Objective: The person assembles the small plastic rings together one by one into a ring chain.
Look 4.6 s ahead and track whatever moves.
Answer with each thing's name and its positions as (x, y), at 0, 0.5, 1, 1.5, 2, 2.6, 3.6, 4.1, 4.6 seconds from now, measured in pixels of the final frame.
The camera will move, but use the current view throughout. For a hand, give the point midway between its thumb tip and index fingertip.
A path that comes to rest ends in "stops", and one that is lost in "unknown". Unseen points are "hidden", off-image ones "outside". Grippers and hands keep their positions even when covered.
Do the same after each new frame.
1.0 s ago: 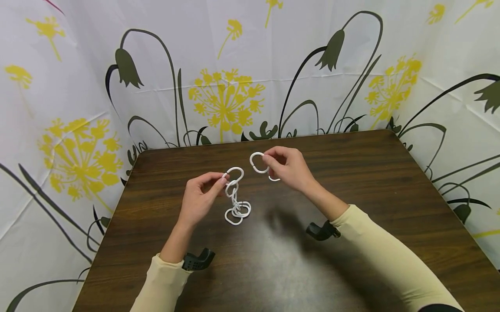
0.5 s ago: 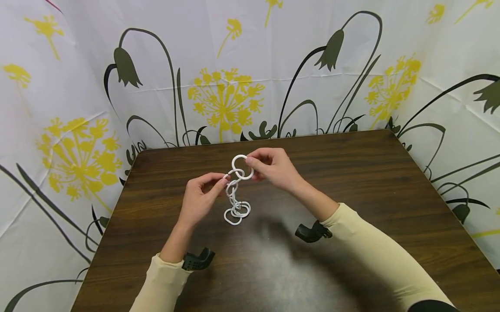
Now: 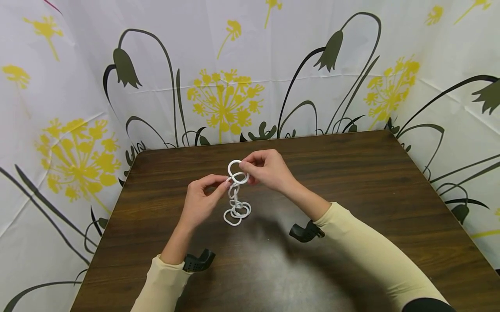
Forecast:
white plastic ring: hidden hidden hidden hidden hidden hidden (281, 184) (272, 164) (251, 159)
right hand: (232, 167) (233, 170) (236, 168) (235, 162) (233, 166) (257, 174) (272, 187) (260, 167) (245, 156)

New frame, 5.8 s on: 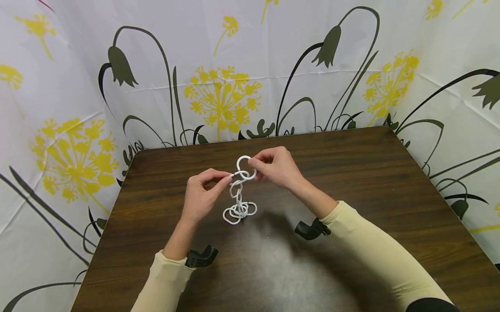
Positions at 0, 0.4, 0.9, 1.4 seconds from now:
white plastic ring chain: (238, 205) (239, 203) (257, 200) (254, 203)
white plastic ring: (247, 168) (248, 160) (263, 151) (290, 155)
left hand: (222, 177) (221, 178) (223, 210) (213, 219)
right hand: (240, 164) (243, 159) (256, 150) (284, 156)

